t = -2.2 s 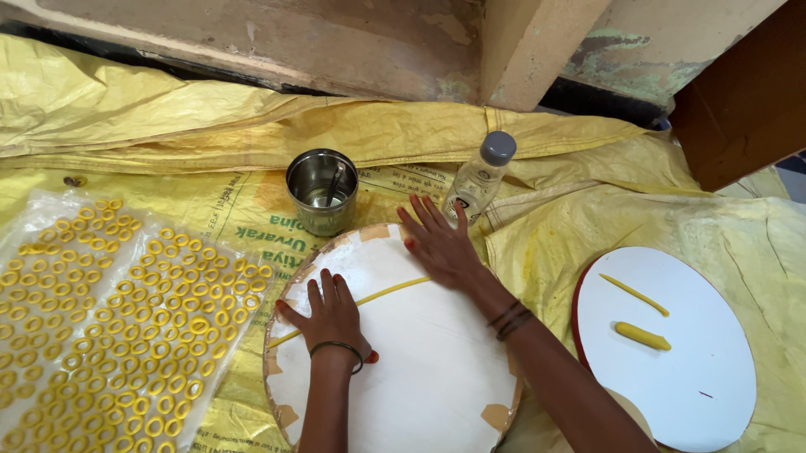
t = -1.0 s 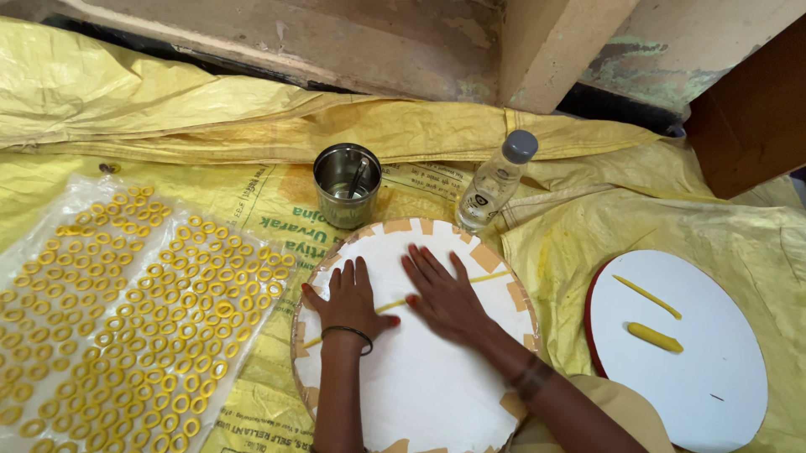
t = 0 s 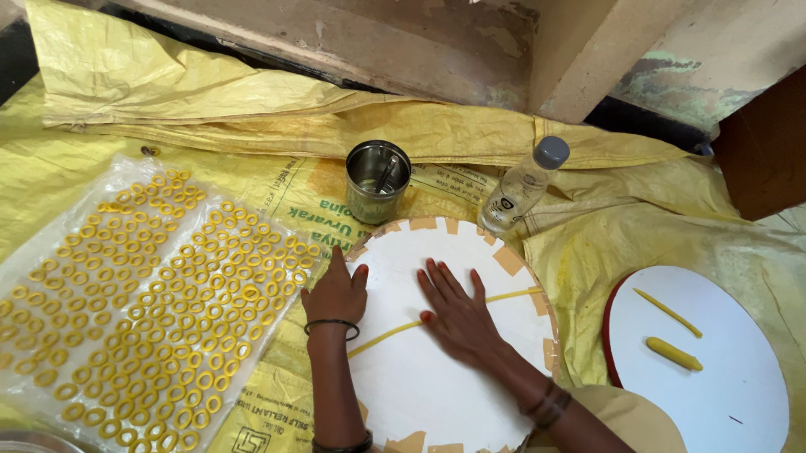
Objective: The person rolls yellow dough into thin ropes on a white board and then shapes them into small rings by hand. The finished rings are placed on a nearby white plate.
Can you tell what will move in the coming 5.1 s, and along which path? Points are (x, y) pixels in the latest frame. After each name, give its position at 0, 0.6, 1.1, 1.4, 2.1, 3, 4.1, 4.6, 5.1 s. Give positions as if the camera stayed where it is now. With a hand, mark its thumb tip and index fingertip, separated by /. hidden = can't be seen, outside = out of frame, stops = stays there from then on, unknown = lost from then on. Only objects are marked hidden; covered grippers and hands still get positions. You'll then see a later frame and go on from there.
long yellow dough rope: (426, 321) (411, 294) (440, 319) (444, 314) (471, 301) (466, 326) (451, 287) (456, 316) (453, 293)
left hand: (363, 266)/(333, 245) (350, 245)/(329, 251) (372, 261)/(335, 242) (398, 341)/(385, 311) (427, 309)/(423, 296) (364, 249)/(340, 256) (348, 244)/(333, 256) (345, 243)/(329, 257) (347, 239)/(325, 246)
right hand: (422, 311)/(421, 270) (375, 247)/(390, 208) (457, 299)/(457, 264) (497, 305)/(495, 291) (526, 287)/(525, 277) (378, 334)/(383, 286) (339, 313)/(340, 252) (352, 346)/(348, 310) (399, 318)/(398, 300)

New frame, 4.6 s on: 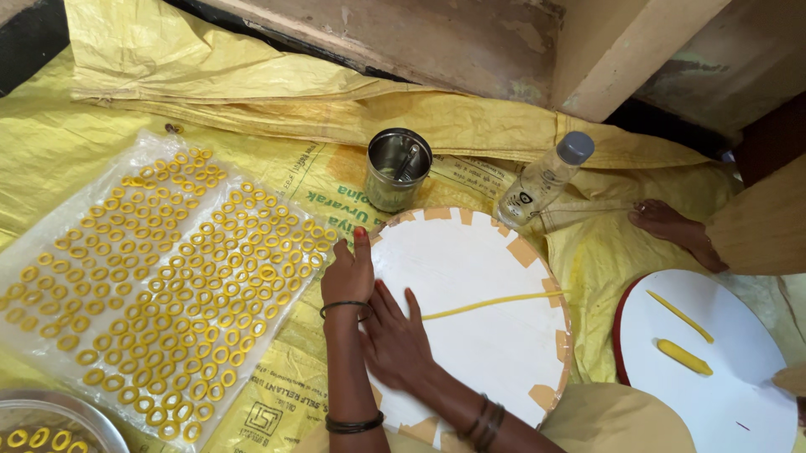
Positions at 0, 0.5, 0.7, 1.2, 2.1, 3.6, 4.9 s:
long yellow dough rope: (466, 308) (465, 286) (469, 287) (474, 286) (497, 287) (494, 293) (491, 291)
left hand: (360, 230)/(343, 244) (363, 226)/(340, 233) (384, 249)/(382, 246) (445, 280)/(450, 289) (448, 281)/(456, 272) (423, 280)/(423, 280) (412, 264)/(411, 269)
right hand: (362, 332)/(359, 297) (410, 307)/(409, 290) (410, 298)/(408, 290) (482, 277)/(473, 269) (453, 296)/(440, 301) (463, 292)/(452, 300) (459, 295)/(447, 299)

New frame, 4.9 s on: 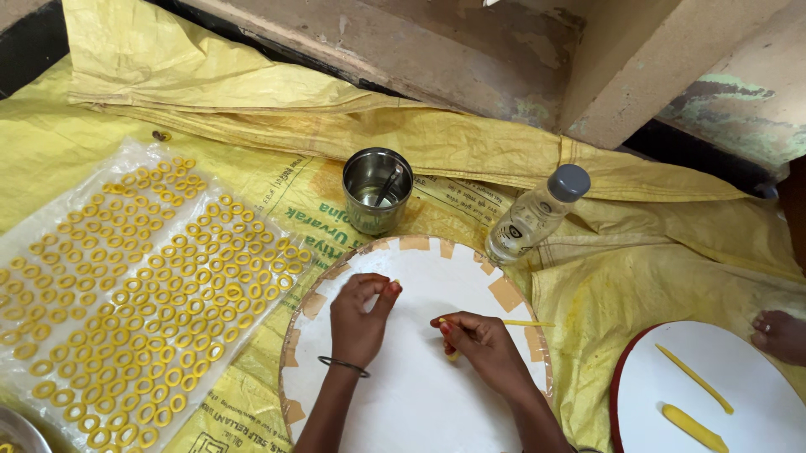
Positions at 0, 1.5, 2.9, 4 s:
yellow dough ring: hidden hidden (428, 310) (404, 297)
left hand: (395, 289)/(394, 294) (434, 322)/(438, 326) (427, 318)/(422, 311) (401, 298)/(402, 304)
right hand: (443, 326)/(432, 329) (461, 314)/(452, 302) (448, 319)/(441, 317) (448, 317)/(438, 319)

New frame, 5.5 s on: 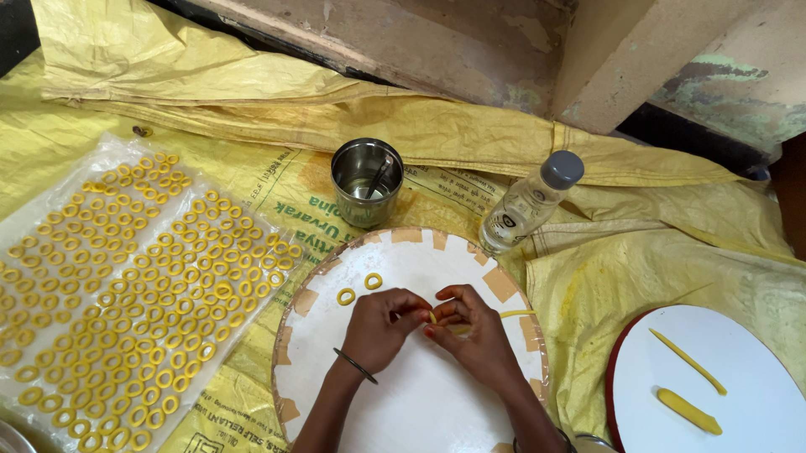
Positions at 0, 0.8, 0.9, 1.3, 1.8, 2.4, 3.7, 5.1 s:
long yellow dough rope: (463, 327) (452, 308) (450, 307) (446, 325) (444, 321) (440, 320) (446, 308) (442, 310)
yellow dough ring: hidden hidden hidden hidden (427, 298) (427, 306) (411, 302) (392, 298)
left hand: (423, 315)/(425, 312) (422, 313)/(428, 322) (418, 309)/(426, 311) (416, 305)/(422, 287) (425, 311)/(431, 298) (420, 316)/(424, 309) (404, 309)/(405, 315) (381, 289)/(388, 306)
right hand: (426, 331)/(435, 302) (447, 314)/(442, 302) (444, 315)/(442, 306) (421, 327)/(419, 319) (433, 324)/(424, 321) (433, 324)/(426, 326) (447, 308)/(438, 313) (443, 309)/(434, 314)

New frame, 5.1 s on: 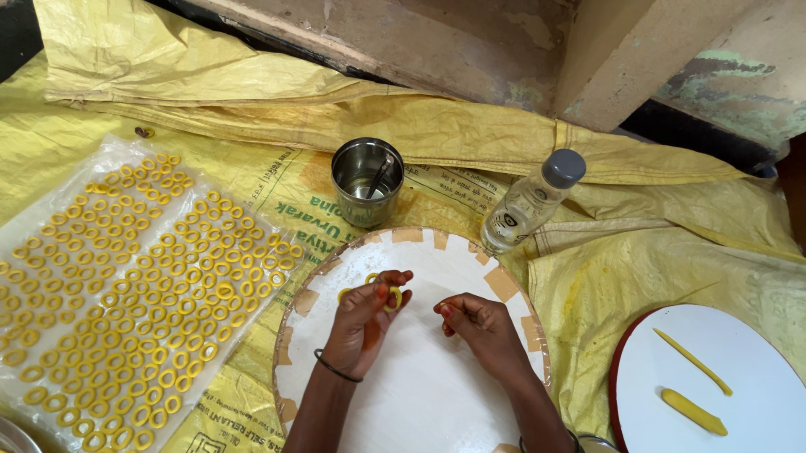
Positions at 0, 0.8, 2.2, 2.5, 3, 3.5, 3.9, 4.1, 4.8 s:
long yellow dough rope: (443, 310) (441, 303) (430, 300) (432, 303) (433, 320) (439, 309) (443, 320) stops
yellow dough ring: (393, 298) hidden (372, 281) stops
yellow dough ring: hidden hidden hidden hidden (427, 306) (418, 296) (403, 293) (396, 290) (398, 288)
left hand: (382, 288)/(390, 306) (388, 291)/(387, 291) (409, 298)/(422, 292) (424, 305)/(433, 298) (418, 317)/(425, 311) (418, 308)/(413, 301) (400, 300)/(403, 301) (392, 292)/(397, 296) (382, 289)/(397, 287)
right hand: (445, 309)/(436, 314) (445, 311)/(431, 297) (433, 315)/(428, 311) (430, 323)/(420, 320) (433, 327)/(423, 325) (443, 314)/(434, 310) stops

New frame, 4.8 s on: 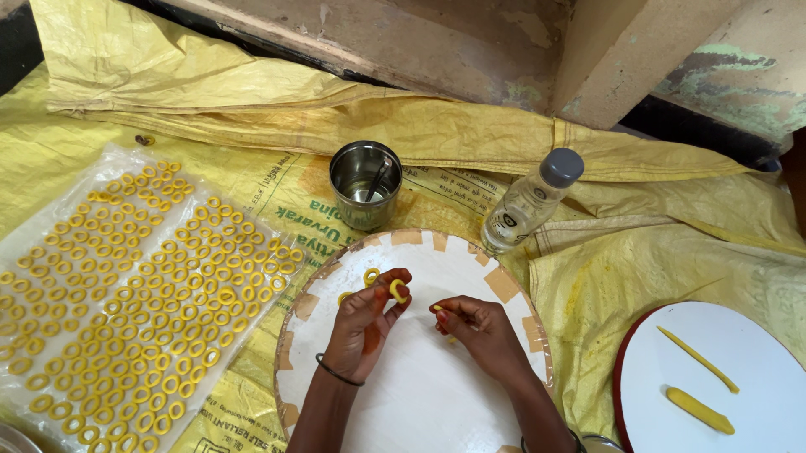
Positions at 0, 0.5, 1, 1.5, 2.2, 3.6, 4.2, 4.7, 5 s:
long yellow dough rope: (445, 322) (444, 323) (447, 321) (441, 309) (438, 308) (437, 319) (436, 320) (444, 306) (449, 301)
yellow dough ring: (398, 291) (389, 290) (378, 284) (376, 286) stops
yellow dough ring: hidden hidden hidden hidden hidden (430, 303) (428, 308) (422, 301) (411, 294)
left hand: (383, 292)/(397, 289) (372, 287)/(393, 284) (384, 291)/(379, 295) (408, 304)/(399, 300) (418, 308)/(421, 303) (425, 316)/(432, 304) (417, 319)/(424, 308) (423, 312)/(417, 304) (412, 303)/(419, 298)
right hand: (442, 316)/(434, 311) (442, 316)/(433, 313) (445, 312)/(437, 309) (443, 316)/(431, 300) (444, 315)/(443, 304) (435, 330)/(427, 323) (439, 324)/(429, 315) (449, 309)/(441, 309) (454, 305)/(445, 304)

